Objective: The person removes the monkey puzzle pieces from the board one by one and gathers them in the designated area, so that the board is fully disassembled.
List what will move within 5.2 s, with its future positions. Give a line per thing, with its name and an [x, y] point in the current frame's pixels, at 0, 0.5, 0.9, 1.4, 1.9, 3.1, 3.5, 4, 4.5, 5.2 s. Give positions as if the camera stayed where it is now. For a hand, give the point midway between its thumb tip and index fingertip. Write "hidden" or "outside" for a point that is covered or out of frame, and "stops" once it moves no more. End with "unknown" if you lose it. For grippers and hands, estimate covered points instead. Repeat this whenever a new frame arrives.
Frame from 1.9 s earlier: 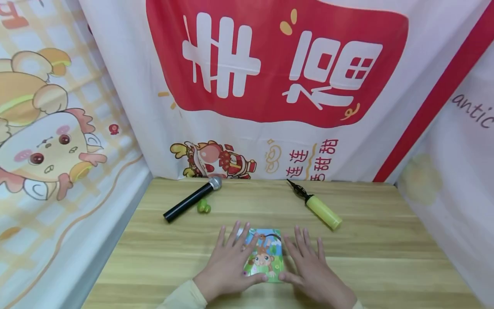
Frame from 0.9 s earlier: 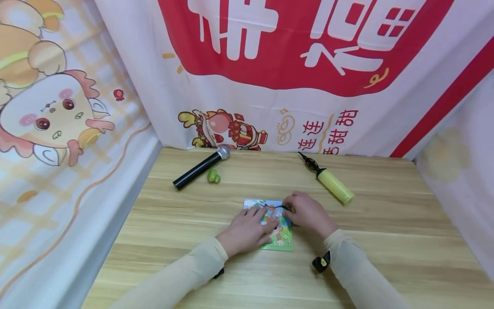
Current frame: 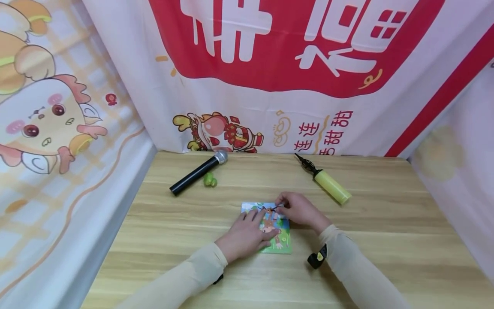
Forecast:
blue corner puzzle piece with branch: [279, 210] [324, 220] [339, 224] stops
blue puzzle piece with monkey tail: [266, 210] [266, 210] [266, 210] [266, 210] [266, 210] [264, 210] [264, 210] [263, 210] [264, 211] [307, 215]
left hand: [271, 237] [272, 236] [272, 236] [272, 235] [260, 233] [252, 217] stops
right hand: [273, 207] [320, 212] [334, 217] [329, 208] [273, 206] [266, 210] [265, 209] [265, 208] [265, 204] [309, 211]

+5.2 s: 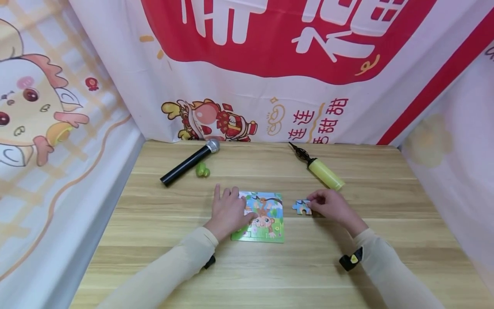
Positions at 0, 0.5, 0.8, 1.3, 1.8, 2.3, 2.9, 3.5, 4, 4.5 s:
monkey puzzle board: [259, 217] [259, 217] [259, 217] [259, 217] [253, 221] [252, 222] [252, 220] [246, 219] stops
blue corner puzzle piece with leaves: [245, 199] [245, 199] [245, 199] [245, 199] [237, 202] [236, 202] [237, 205] [261, 205] [279, 208] [278, 207]
left hand: [247, 210] [247, 209] [247, 207] [253, 237] [247, 246] [247, 246] [248, 246] [240, 245] unknown
right hand: [304, 201] [306, 203] [295, 202] [257, 200] [236, 202] [234, 199] [234, 198] [261, 197] [277, 201] [271, 199]

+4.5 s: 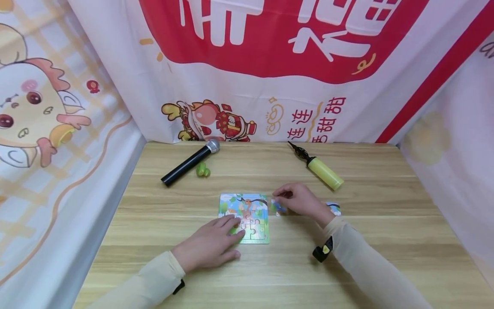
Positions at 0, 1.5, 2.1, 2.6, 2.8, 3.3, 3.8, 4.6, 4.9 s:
blue-green puzzle piece with monkey ear: [260, 215] [259, 214] [256, 215] [313, 213] [337, 225] [340, 233] stops
left hand: [240, 242] [250, 244] [250, 244] [250, 245] [251, 245] [250, 245] [247, 244] [236, 243] [237, 243]
right hand: [271, 197] [257, 213] [259, 211] [314, 208] [338, 218] [339, 225] [324, 218] [240, 206] [239, 208]

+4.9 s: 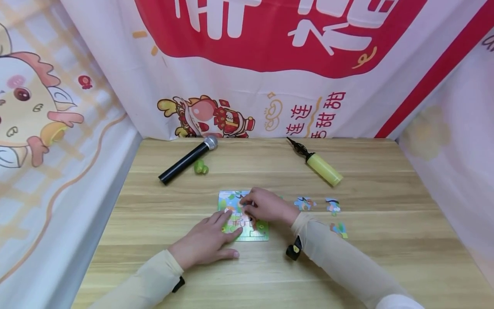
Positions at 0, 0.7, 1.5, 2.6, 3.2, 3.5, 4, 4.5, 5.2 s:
puzzle piece with monkey face: [243, 215] [245, 215] [304, 226] [312, 235] stops
puzzle piece with little house: [228, 211] [228, 211] [228, 211] [228, 211] [228, 211] [228, 215] [229, 215] [232, 216] [281, 226]
right hand: [238, 206] [239, 204] [300, 215] [299, 214] [237, 210] [231, 213] [230, 212] [233, 209] [282, 219]

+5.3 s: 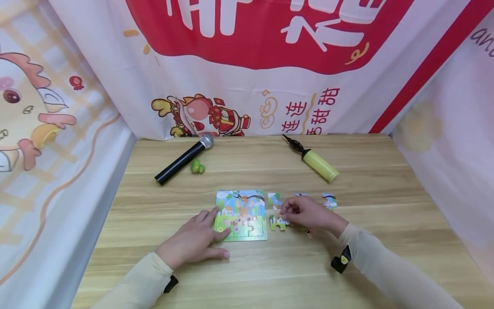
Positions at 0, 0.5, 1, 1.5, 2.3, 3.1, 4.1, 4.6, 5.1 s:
green corner puzzle piece with monkey hand: [257, 229] [257, 229] [257, 229] [259, 230] [256, 228] [284, 227] [348, 254] stops
left hand: [226, 242] [227, 242] [227, 245] [237, 252] [237, 252] [238, 252] [238, 252] [238, 252] [232, 248]
right hand: [279, 217] [280, 217] [272, 215] [252, 218] [249, 217] [283, 215] [343, 241] [338, 235] [272, 219]

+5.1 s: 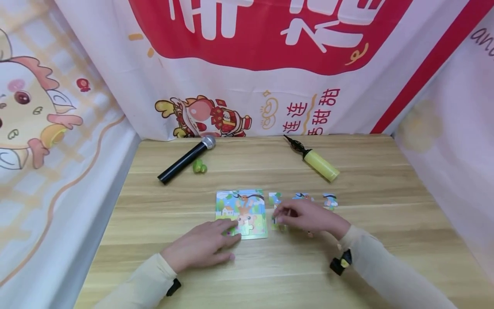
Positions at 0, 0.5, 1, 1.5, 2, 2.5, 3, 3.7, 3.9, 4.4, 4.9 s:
green puzzle piece with pink flower: [243, 229] [240, 230] [240, 229] [240, 229] [242, 228] [305, 243] [317, 254] [315, 255] hidden hidden hidden
left hand: [233, 246] [224, 245] [224, 245] [225, 245] [225, 245] [225, 246] [224, 246] [223, 243] [219, 243] [214, 249] [214, 249]
right hand: [273, 218] [243, 225] [242, 223] [242, 224] [243, 220] [305, 232] [318, 246] [271, 228] [245, 225] [223, 223] [223, 221]

